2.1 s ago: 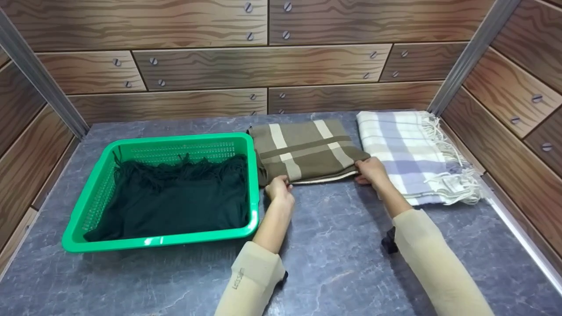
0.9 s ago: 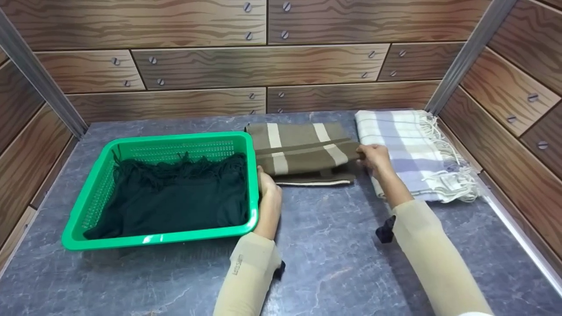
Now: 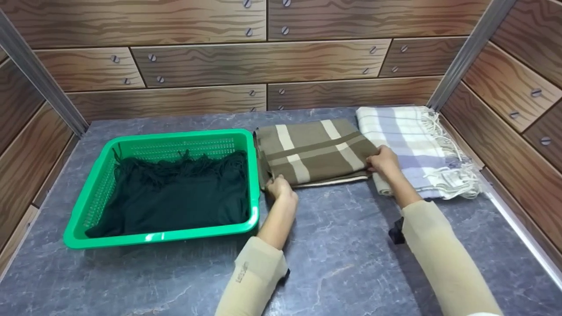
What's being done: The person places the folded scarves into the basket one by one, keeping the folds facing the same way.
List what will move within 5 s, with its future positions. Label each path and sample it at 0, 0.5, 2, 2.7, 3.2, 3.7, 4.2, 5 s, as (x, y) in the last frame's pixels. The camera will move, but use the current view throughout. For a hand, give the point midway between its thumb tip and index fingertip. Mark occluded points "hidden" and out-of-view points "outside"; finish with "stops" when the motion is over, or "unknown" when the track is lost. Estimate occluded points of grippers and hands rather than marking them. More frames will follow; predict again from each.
brown plaid scarf: (313, 152) (312, 151) (308, 154) (310, 155) (316, 162) (319, 169) (321, 169) (330, 180)
left hand: (284, 180) (293, 173) (271, 176) (274, 183) (276, 192) (286, 198) (283, 193) (299, 196)
right hand: (375, 163) (374, 157) (369, 164) (362, 169) (367, 172) (372, 177) (369, 172) (377, 176)

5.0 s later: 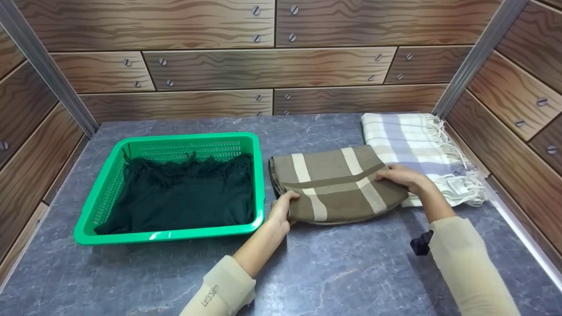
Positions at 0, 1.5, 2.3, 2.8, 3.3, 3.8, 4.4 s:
brown plaid scarf: (335, 184) (339, 183) (350, 178) (346, 172) (339, 171) (327, 171) (316, 171)
left hand: (303, 200) (304, 186) (312, 180) (308, 173) (295, 169) (282, 167) (270, 167)
right hand: (381, 182) (384, 167) (398, 162) (398, 158) (394, 157) (384, 159) (373, 159)

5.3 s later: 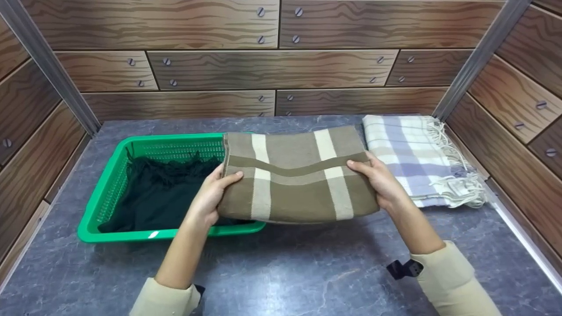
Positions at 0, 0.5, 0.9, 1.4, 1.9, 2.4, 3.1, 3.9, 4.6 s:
brown plaid scarf: (296, 176) (280, 176) (268, 176) (255, 176) (241, 177) (225, 178) (206, 180) (193, 181) (185, 180)
left hand: (250, 168) (235, 169) (224, 169) (211, 171) (197, 172) (182, 173) (162, 175) (149, 177) (144, 178)
right hand: (354, 162) (340, 163) (330, 163) (317, 164) (303, 165) (290, 165) (273, 167) (262, 168) (252, 167)

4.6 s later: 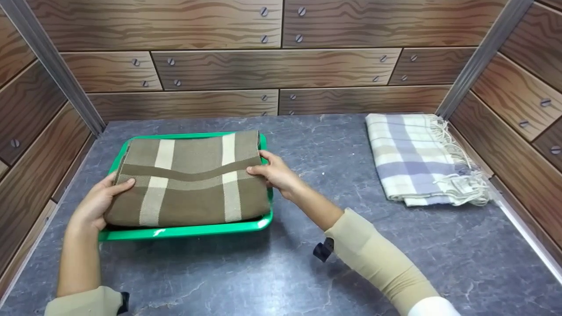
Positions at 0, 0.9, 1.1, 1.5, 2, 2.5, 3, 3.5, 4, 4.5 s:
left hand: (150, 177) (149, 175) (148, 175) (147, 178) (145, 184) (145, 187) (159, 189) (163, 195) (174, 187) (227, 174)
right hand: (257, 166) (249, 173) (248, 173) (248, 176) (248, 174) (250, 171) (251, 177) (258, 186) (256, 183) (285, 179)

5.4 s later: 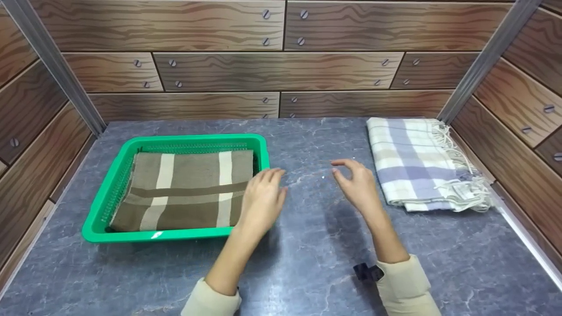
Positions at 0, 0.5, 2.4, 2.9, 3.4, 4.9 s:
white and lavender plaid fringed scarf: (421, 162) (421, 162) hidden hidden (406, 168) (394, 174)
left hand: (293, 183) (322, 191) (352, 185) (362, 196) (375, 200) (382, 203)
right hand: (340, 171) (392, 161) unknown

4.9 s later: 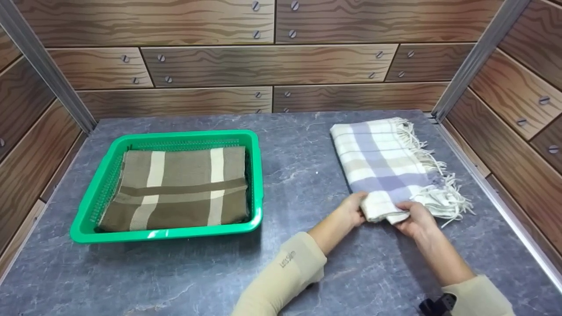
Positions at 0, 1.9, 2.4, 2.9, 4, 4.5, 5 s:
white and lavender plaid fringed scarf: (388, 169) (385, 183) (388, 181) (387, 179) (386, 180) stops
left hand: (376, 198) (320, 168) (324, 171) (328, 173) (336, 188) (339, 184) unknown

